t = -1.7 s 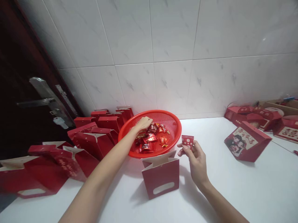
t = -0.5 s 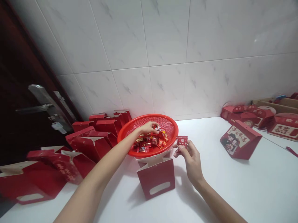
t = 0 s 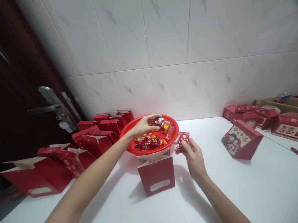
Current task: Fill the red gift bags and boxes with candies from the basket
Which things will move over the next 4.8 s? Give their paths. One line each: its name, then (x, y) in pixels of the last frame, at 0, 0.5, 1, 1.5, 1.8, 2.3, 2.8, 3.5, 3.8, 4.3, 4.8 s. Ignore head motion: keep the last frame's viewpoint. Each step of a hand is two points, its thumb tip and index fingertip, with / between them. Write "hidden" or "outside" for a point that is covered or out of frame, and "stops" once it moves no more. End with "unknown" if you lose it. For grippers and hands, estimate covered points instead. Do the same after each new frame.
red and white wrapped candy: (159, 121) (170, 130) hidden hidden hidden hidden hidden hidden hidden hidden hidden
left hand: (161, 129)/(163, 118) (170, 139)/(176, 124) (155, 139)/(157, 134) (151, 147)/(155, 140) (151, 135)/(156, 132) (155, 129)/(158, 123) (157, 126)/(159, 117) (152, 135)/(153, 130) (151, 152)/(157, 146) (155, 132)/(158, 135) unknown

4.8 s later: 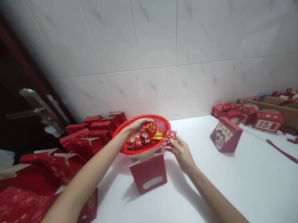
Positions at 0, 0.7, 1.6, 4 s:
right hand: (170, 138)/(167, 137) (169, 138)/(168, 137) (174, 136)/(173, 137) (172, 137)/(172, 138)

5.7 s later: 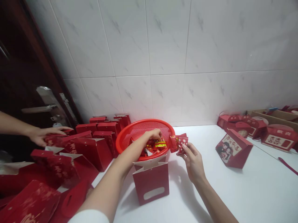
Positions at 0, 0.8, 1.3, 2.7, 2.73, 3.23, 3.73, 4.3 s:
left hand: (163, 141)/(161, 139) (182, 148)/(177, 144) (185, 143)/(181, 146) (155, 135)/(152, 136) (155, 133)/(152, 135) (151, 130)/(146, 135) (148, 131)/(144, 131) (157, 140)/(149, 141)

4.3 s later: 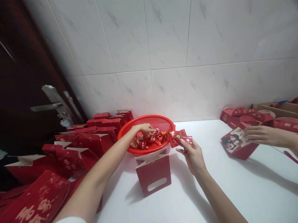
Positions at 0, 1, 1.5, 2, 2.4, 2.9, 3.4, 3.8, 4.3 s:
bunch of red wrapped candies: (180, 139) (181, 138) (179, 133) (162, 123) (165, 122) (164, 132) (158, 144) (157, 147) (157, 149)
dark red wrapped candy: hidden hidden (159, 122) (151, 130) (156, 131) (155, 146) hidden hidden hidden
right hand: (180, 139)/(180, 137) (180, 139)/(179, 137) (178, 134)/(179, 133) (156, 126)/(159, 121) (161, 129)/(166, 122) (161, 146)/(165, 133) (160, 155)/(160, 152) (159, 157)/(161, 155) (164, 156)/(164, 158)

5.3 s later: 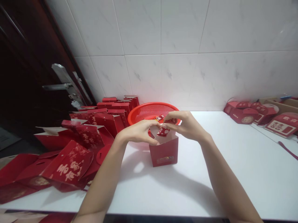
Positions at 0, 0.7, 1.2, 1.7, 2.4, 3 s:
red gift bag with window: (164, 149) (164, 148) (163, 145) (160, 130) (159, 123) (162, 133)
left hand: (159, 143)/(164, 134) (160, 142)/(164, 133) (159, 134)/(162, 132) (153, 109)/(149, 96) (153, 106)/(152, 98) (155, 109)/(155, 108)
right hand: (162, 125)/(165, 128) (166, 126)/(167, 132) (171, 130)/(170, 120) (169, 119)/(164, 114) (169, 115)/(166, 110) (169, 115)/(165, 101)

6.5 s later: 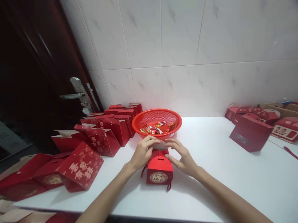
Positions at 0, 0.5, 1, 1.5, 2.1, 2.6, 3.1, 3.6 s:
red gift box with cord handle: (159, 168) (158, 168) (161, 165) (163, 160) (163, 160) (165, 159) (165, 161) (165, 163)
left hand: (152, 144)/(162, 145) (164, 163)/(167, 146) (164, 169)/(160, 153) (152, 155)/(157, 144) (147, 153)/(158, 150) (165, 165)/(163, 140) (162, 179)/(161, 139) unknown
right hand: (166, 154)/(164, 148) (162, 168)/(161, 150) (168, 173)/(170, 151) (174, 168)/(174, 149) (179, 158)/(170, 144) (176, 151)/(170, 142) (178, 156)/(172, 146) (177, 165)/(169, 145)

